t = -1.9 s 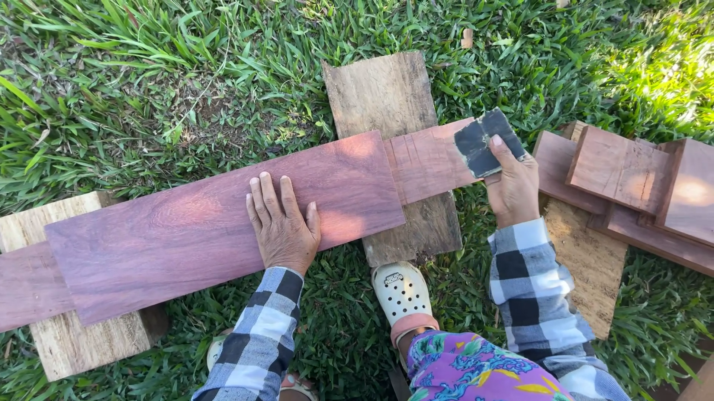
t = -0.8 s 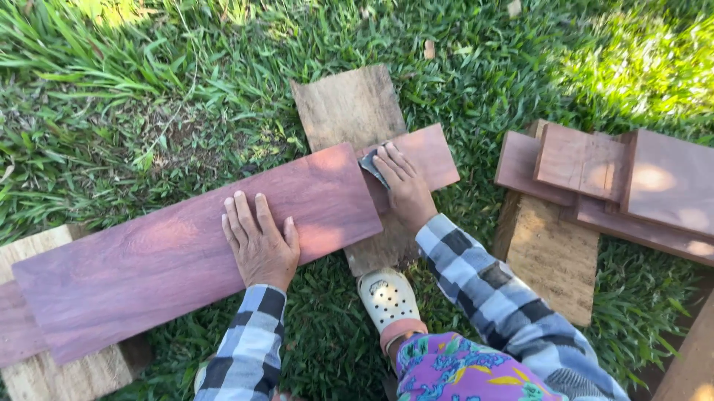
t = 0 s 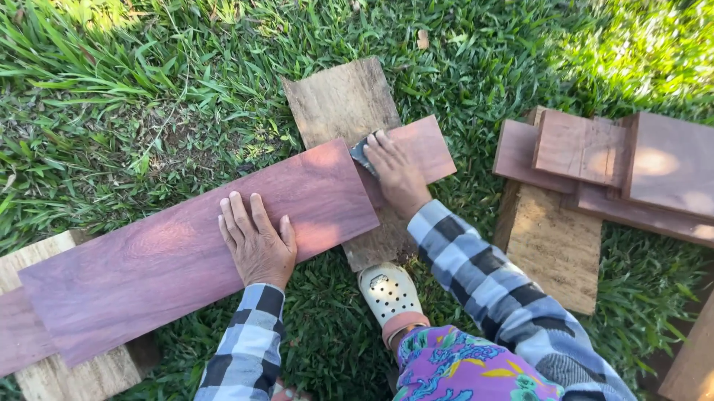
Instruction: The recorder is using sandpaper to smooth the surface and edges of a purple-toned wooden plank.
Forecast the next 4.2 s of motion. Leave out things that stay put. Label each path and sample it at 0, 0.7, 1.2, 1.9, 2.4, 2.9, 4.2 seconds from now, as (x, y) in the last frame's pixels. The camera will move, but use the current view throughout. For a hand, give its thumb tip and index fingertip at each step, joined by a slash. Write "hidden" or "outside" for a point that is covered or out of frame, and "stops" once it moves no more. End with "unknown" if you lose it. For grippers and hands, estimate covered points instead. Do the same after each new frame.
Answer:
dark folded sandpaper: (366, 153) (364, 151) (361, 153) (404, 135) (376, 148) (362, 155) (369, 155)
right hand: (390, 157)/(378, 142) (385, 154)/(378, 144) (379, 154)/(370, 145) (406, 145)/(397, 134) (393, 148)/(381, 139) (375, 153)/(361, 145) (383, 173)/(369, 151)

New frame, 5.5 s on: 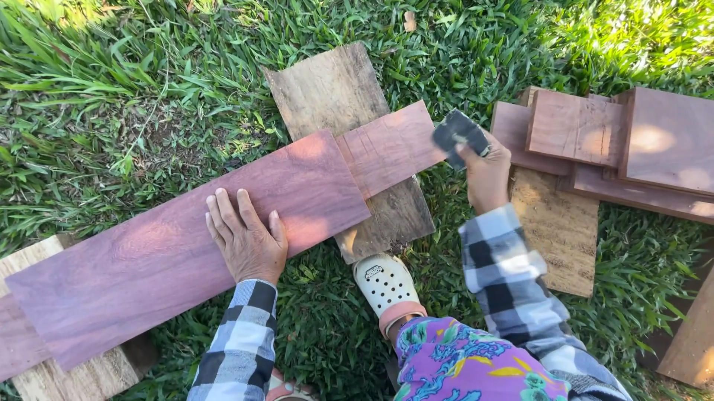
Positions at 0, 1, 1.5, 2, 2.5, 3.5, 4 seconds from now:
dark folded sandpaper: (460, 137) (385, 178) (375, 177) (373, 165) (377, 159) (359, 176) (378, 166)
right hand: (461, 145)/(460, 125) (410, 194)/(392, 169) (391, 200)/(375, 174) (378, 192)/(366, 162) (367, 185)/(360, 154) (350, 192)/(361, 156) (377, 170)/(368, 161)

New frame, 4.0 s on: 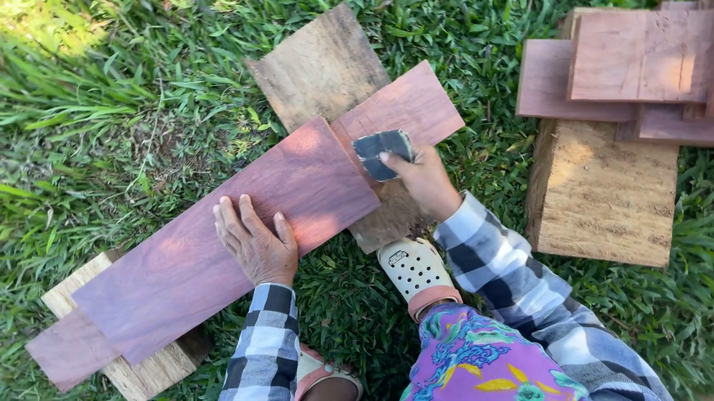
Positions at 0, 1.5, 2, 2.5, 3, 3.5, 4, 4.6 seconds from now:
dark folded sandpaper: (383, 154) (394, 143) (378, 162) (370, 162) (349, 189) (365, 194) (367, 196) (367, 184)
right hand: (382, 159)/(371, 150) (387, 160)/(385, 138) (367, 180)/(372, 163) (366, 167)/(355, 141) (355, 194)/(341, 174) (368, 192)/(357, 164) (364, 188)/(349, 160) (367, 181)/(352, 155)

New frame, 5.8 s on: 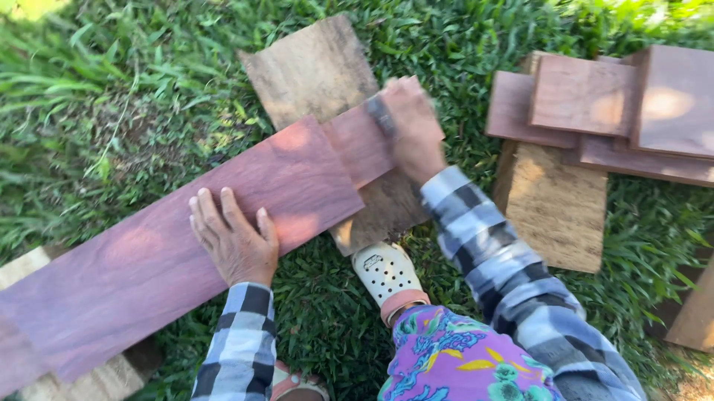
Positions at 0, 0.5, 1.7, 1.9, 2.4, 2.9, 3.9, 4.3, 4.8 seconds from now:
dark folded sandpaper: (382, 113) (353, 154) (352, 134) (402, 88) (382, 137) (369, 161) (365, 136) (349, 136) (369, 160)
right hand: (397, 131)/(377, 99) (384, 143)/(359, 117) (374, 144)/(356, 119) (404, 112)/(395, 84) (398, 153)/(387, 127) (390, 173)/(375, 146) (396, 138)/(381, 111) (374, 139)/(357, 112) (379, 178)/(360, 151)

